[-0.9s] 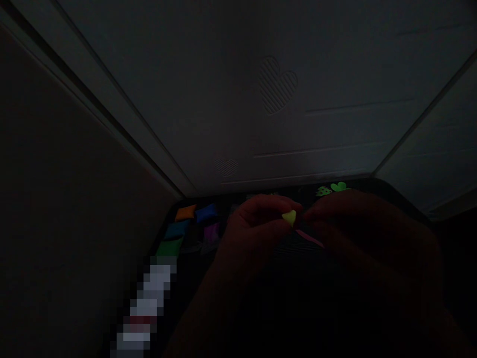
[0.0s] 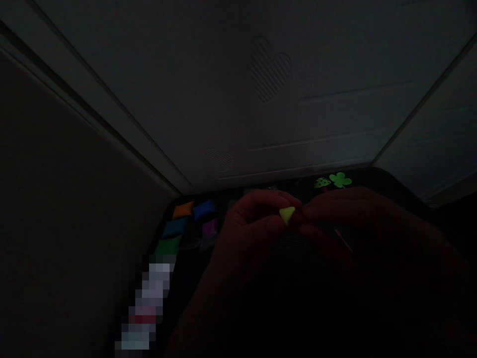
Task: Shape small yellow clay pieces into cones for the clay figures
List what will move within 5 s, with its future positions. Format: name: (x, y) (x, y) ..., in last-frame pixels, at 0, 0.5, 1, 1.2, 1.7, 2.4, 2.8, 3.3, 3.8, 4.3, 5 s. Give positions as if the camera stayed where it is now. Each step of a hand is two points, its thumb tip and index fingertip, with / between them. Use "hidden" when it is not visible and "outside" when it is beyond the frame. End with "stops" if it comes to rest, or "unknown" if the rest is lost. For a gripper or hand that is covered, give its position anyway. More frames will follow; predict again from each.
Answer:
small yellow clay piece: (287, 214) (290, 215) (288, 212) (292, 213) (287, 209) (285, 210) (275, 209) (274, 208) (278, 206) (280, 207) (284, 205)
left hand: (288, 218)/(286, 206) (292, 220)/(289, 212) (288, 223)/(282, 205) (288, 225)/(284, 207) (286, 220)/(283, 202) (282, 218)/(281, 203) (277, 215)/(273, 201) (275, 204)/(272, 210) (278, 208)/(278, 204) (283, 210)/(279, 203) (287, 211)/(279, 201)
right hand: (303, 236)/(299, 223) (303, 231)/(298, 221) (298, 228)/(290, 210) (296, 227)/(293, 209) (301, 225)/(295, 205) (296, 220)/(293, 208) (291, 229)/(287, 213) (286, 225)/(281, 210) (290, 219)/(285, 207) (291, 218)/(283, 208) (294, 218)/(285, 209)

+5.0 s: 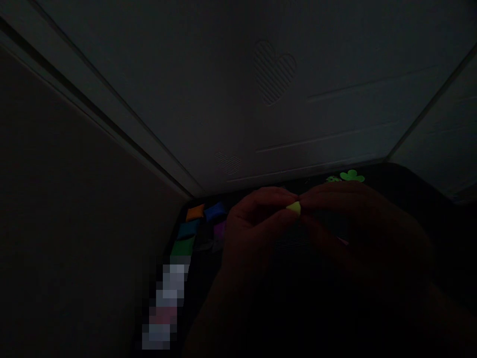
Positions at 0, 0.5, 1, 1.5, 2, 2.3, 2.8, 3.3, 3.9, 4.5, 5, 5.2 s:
right hand: (304, 220)/(295, 211) (304, 219)/(301, 210) (305, 217)/(299, 210) (307, 216)/(301, 211) (306, 221)/(301, 206) (304, 218)/(299, 208) (307, 215)/(302, 210) (308, 213)/(303, 210) (308, 214)/(304, 208) (309, 216)/(306, 207) (310, 212)/(306, 207) (310, 211)/(304, 208)

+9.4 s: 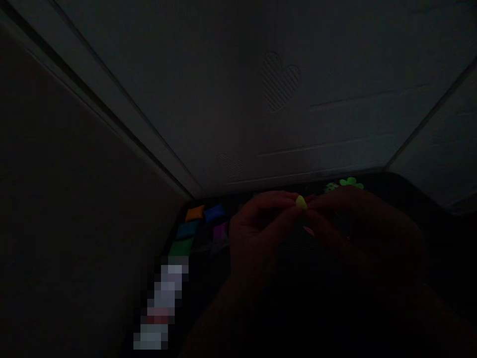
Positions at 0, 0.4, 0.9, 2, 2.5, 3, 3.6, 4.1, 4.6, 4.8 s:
right hand: (307, 213)/(303, 213) (320, 220)/(321, 211) (306, 225)/(308, 196) (313, 225)/(313, 203) (311, 218)/(309, 207) (309, 216)/(307, 211) stops

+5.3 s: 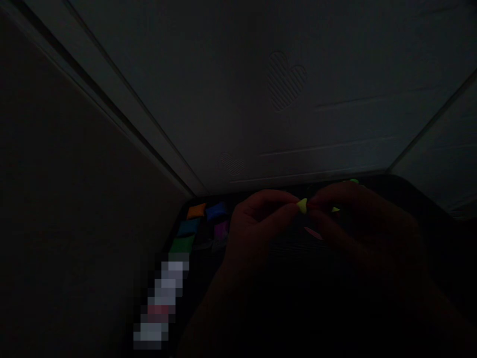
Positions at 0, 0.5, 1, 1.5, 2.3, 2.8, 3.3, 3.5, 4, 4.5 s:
small yellow clay piece: (303, 205) (299, 201) (287, 188) (306, 198) (335, 214) (330, 210) stops
left hand: (295, 206)/(294, 200) (296, 199)/(293, 197) (284, 192)/(283, 192) (294, 199)/(290, 199) (326, 212)/(322, 213) (322, 208)/(317, 209) (324, 210)/(319, 212) (323, 210)/(318, 211) (322, 208)/(318, 209) (295, 208)/(293, 208)
right hand: (311, 213)/(310, 208) (318, 216)/(317, 211) (329, 203)/(327, 185) outside (376, 199)/(374, 197) (370, 199)/(369, 197) (370, 199)/(369, 197) (370, 199)/(369, 197) (371, 199)/(370, 197) (375, 199)/(374, 198)

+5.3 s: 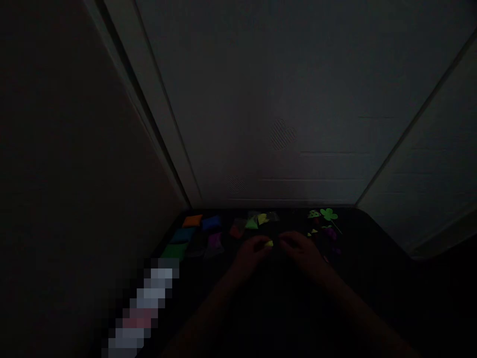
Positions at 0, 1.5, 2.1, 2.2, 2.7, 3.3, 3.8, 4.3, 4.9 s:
small yellow clay piece: (269, 244) (271, 251) (273, 257) stops
pink plastic clay knife: hidden (304, 253) (295, 252) (286, 262) (280, 266) (283, 260) (280, 262) stops
left hand: (270, 247)/(270, 242) (272, 256)/(271, 251) (274, 263)/(274, 260) stops
right hand: (287, 240)/(283, 235) (298, 249)/(304, 254) (292, 253)/(297, 259) (286, 260)/(289, 265) (282, 266)/(284, 268) (284, 265)/(289, 269) (285, 271)/(288, 272) (285, 273)/(287, 276) (284, 273)/(282, 274)

